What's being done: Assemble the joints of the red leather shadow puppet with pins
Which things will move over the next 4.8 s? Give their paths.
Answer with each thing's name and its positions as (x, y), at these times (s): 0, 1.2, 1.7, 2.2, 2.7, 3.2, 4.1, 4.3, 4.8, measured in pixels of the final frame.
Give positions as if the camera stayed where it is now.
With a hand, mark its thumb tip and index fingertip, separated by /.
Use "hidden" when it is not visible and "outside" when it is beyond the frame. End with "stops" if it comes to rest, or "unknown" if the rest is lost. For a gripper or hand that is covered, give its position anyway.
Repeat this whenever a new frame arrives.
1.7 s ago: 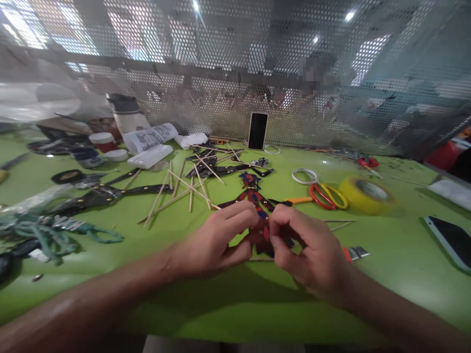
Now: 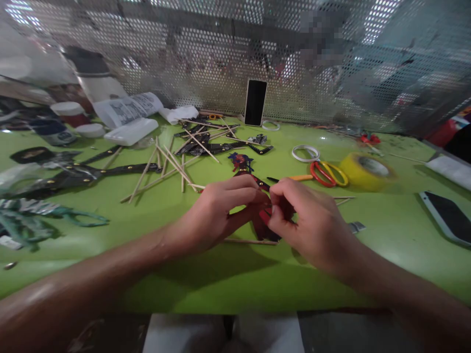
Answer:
bamboo stick: (234, 202) (233, 202) (240, 201) (239, 206) (236, 207) (233, 208) (227, 206) (222, 207) (224, 205)
left hand: (263, 208)/(268, 211) (260, 208)/(262, 211) (257, 203)/(262, 208) (258, 214)/(267, 219) (256, 212)/(261, 227) (256, 215)/(259, 228) (259, 214)/(257, 224) (256, 212)/(256, 222) (257, 213)/(258, 219)
right hand: (275, 205)/(278, 213) (270, 212)/(268, 215) (272, 207)/(268, 210) (280, 208)/(277, 218) (279, 215)/(275, 222) (278, 213)/(271, 223) (269, 216)/(268, 227) (273, 212)/(270, 220) (273, 210)/(275, 214)

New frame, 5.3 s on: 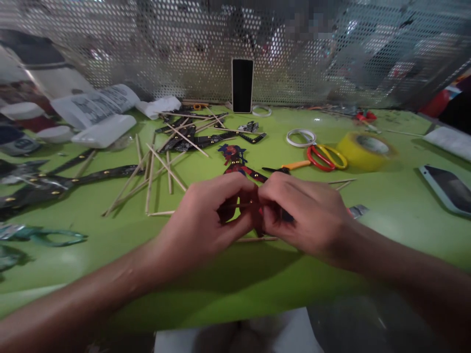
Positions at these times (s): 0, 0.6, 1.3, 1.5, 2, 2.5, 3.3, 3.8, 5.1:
bamboo stick: (217, 208) (216, 207) (218, 210) (218, 210) (225, 213) (222, 215) (227, 217) (226, 218) (223, 208)
left hand: (248, 209)/(253, 214) (254, 205)/(258, 206) (251, 211)/(260, 216) (250, 213)/(260, 215) (258, 214)/(262, 222) (264, 220)/(263, 230) (256, 223)/(259, 234) (268, 222)/(260, 230) (265, 227)/(258, 226)
right hand: (267, 209)/(267, 214) (270, 202)/(266, 208) (275, 202)/(273, 209) (274, 203)/(273, 213) (277, 205)/(275, 216) (275, 210)/(275, 222) (272, 216)/(270, 223) (271, 219)/(271, 226) (274, 216)/(265, 219)

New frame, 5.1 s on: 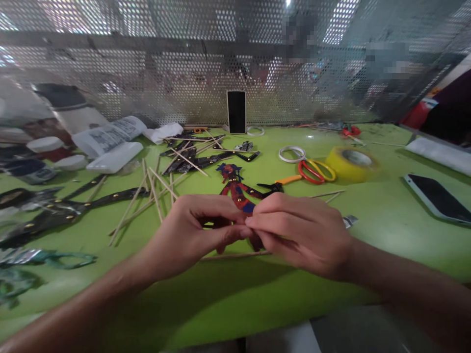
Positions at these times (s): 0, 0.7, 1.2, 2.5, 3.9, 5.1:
bamboo stick: (217, 225) (224, 229) (220, 231) (217, 225) (209, 212) (200, 223)
bamboo stick: (155, 196) (155, 196) (155, 196) (155, 196) (48, 276) (71, 271)
bamboo stick: (128, 210) (128, 210) (128, 210) (128, 210) outside (47, 259)
left hand: (254, 240)/(248, 239) (252, 234)/(252, 239) (247, 232)/(250, 244) (244, 224)/(244, 239) (255, 214)/(253, 218) (237, 213)/(240, 228)
right hand: (260, 230)/(252, 233) (260, 229)/(257, 237) (263, 225)/(259, 235) (262, 218)/(254, 228) (262, 209)/(258, 216) (252, 215)/(250, 218)

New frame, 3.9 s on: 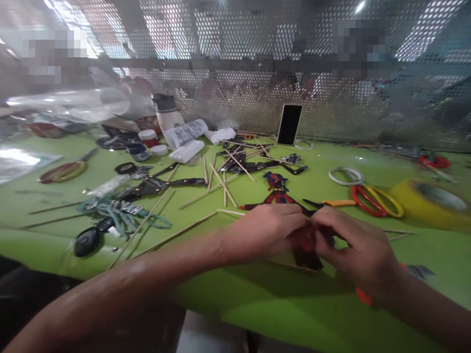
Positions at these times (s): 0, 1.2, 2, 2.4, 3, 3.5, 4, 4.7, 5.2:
bamboo stick: (261, 218) (253, 224) (254, 223) (252, 223) (251, 225) (254, 226) (255, 222) (274, 228) (317, 218)
bamboo stick: (177, 233) (180, 236) (181, 236) (176, 236) (174, 234) (175, 233) (176, 233) (180, 237) (186, 239)
bamboo stick: (140, 227) (168, 221) (168, 221) (168, 221) (168, 221) (168, 221) (168, 221) (177, 221) (135, 218)
left hand: (308, 232)/(302, 235) (288, 226)/(288, 241) (281, 226)/(282, 245) (277, 229)/(290, 240) (275, 229)/(284, 246) (279, 235)/(281, 234) (284, 227)/(289, 235) (281, 239)/(297, 235) (265, 232)/(296, 213)
right hand: (316, 229)/(312, 235) (303, 232)/(301, 234) (301, 235)/(295, 237) (298, 236)/(297, 239) (297, 239)/(291, 240) (296, 237)/(294, 239) (297, 234)/(299, 240) (311, 224)/(313, 229) (351, 208)/(359, 214)

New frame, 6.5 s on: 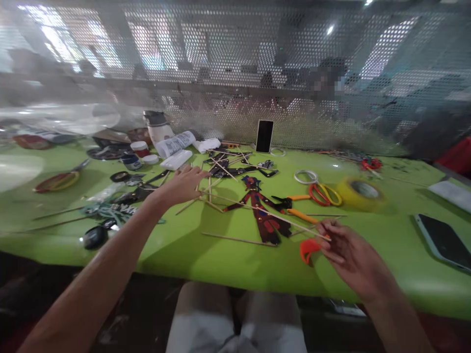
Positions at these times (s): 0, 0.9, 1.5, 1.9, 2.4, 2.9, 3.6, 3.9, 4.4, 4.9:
bamboo stick: (291, 223) (261, 261) (253, 245) (251, 241) stops
bamboo stick: (227, 204) (213, 214) stops
bamboo stick: (188, 191) (161, 200) stops
left hand: (203, 190)/(209, 177) (258, 266)/(271, 266) (247, 250)/(260, 247) (247, 250)/(259, 248) (249, 254)/(259, 253) (249, 258)/(258, 258) (256, 264)/(262, 266) stops
right hand: (323, 228)/(329, 229) (287, 271)/(288, 278) (274, 255)/(275, 257) (277, 253)/(276, 255) (292, 258)/(291, 259) (294, 260)/(287, 259) (274, 275)/(257, 263) stops

